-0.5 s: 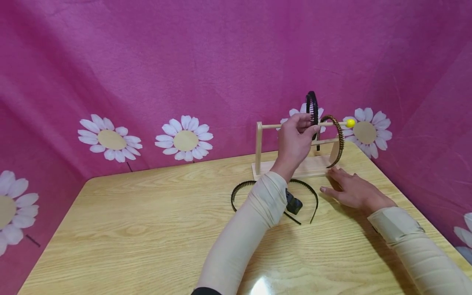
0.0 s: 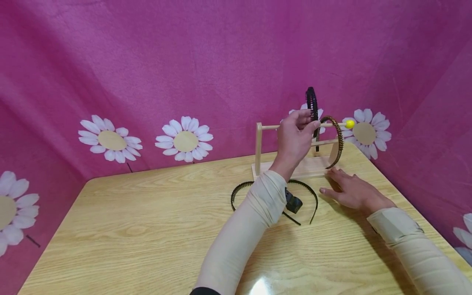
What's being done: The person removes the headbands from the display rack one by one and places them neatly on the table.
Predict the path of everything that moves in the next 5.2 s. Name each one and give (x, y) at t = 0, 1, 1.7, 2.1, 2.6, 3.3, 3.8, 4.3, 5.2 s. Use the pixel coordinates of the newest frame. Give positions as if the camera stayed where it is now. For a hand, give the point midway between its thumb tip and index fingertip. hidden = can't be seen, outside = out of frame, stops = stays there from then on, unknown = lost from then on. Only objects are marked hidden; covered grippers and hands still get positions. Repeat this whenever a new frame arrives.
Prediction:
black toothed headband: (311, 92) (307, 81) (301, 82) (296, 89) (293, 98) (275, 114) (265, 124) (253, 132) (228, 159)
left hand: (315, 118) (308, 111) (296, 113) (286, 118) (276, 126) (257, 139) (247, 147) (236, 153) (213, 178)

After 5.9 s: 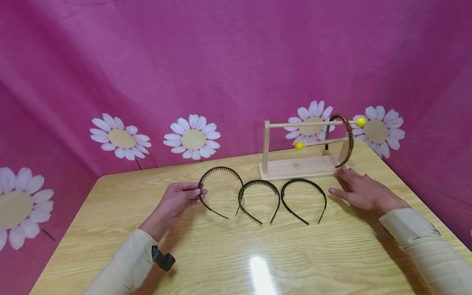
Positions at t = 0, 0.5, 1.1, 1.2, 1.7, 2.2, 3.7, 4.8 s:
black toothed headband: (221, 169) (216, 176) (215, 182) (215, 183) (215, 185) stops
left hand: (207, 186) (202, 192) (202, 195) (201, 195) (201, 197) (201, 198) (200, 186) (252, 173)

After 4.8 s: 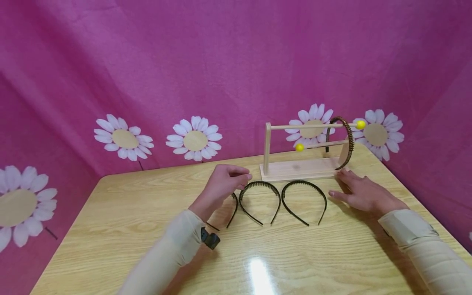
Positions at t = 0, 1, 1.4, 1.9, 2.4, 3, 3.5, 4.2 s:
left hand: (253, 173) (304, 163) (319, 156) (333, 152) (343, 146) (352, 144) (349, 143) (347, 139)

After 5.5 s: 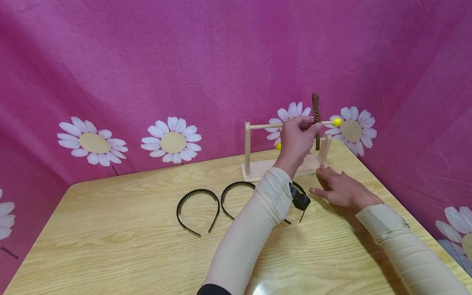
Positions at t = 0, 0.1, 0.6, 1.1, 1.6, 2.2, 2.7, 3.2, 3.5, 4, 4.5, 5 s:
brown patterned headband: (315, 100) (316, 98) (317, 91) (307, 85) (299, 84) (300, 88) (304, 97) (294, 109) (281, 115) (268, 123) (248, 130) (231, 140)
left hand: (319, 123) (320, 122) (320, 117) (310, 113) (296, 112) (284, 119) (279, 128) (267, 140) (256, 145) (243, 151) (226, 158) (210, 165)

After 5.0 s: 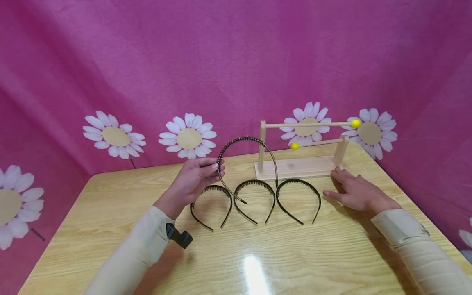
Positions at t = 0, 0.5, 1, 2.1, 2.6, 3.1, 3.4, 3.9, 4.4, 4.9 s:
brown patterned headband: (246, 138) (232, 143) (218, 153) (184, 165) (168, 171) (161, 177) (162, 183) (164, 188) stops
left hand: (224, 162) (212, 165) (200, 174) (169, 184) (153, 189) (145, 195) (148, 198) (153, 201) stops

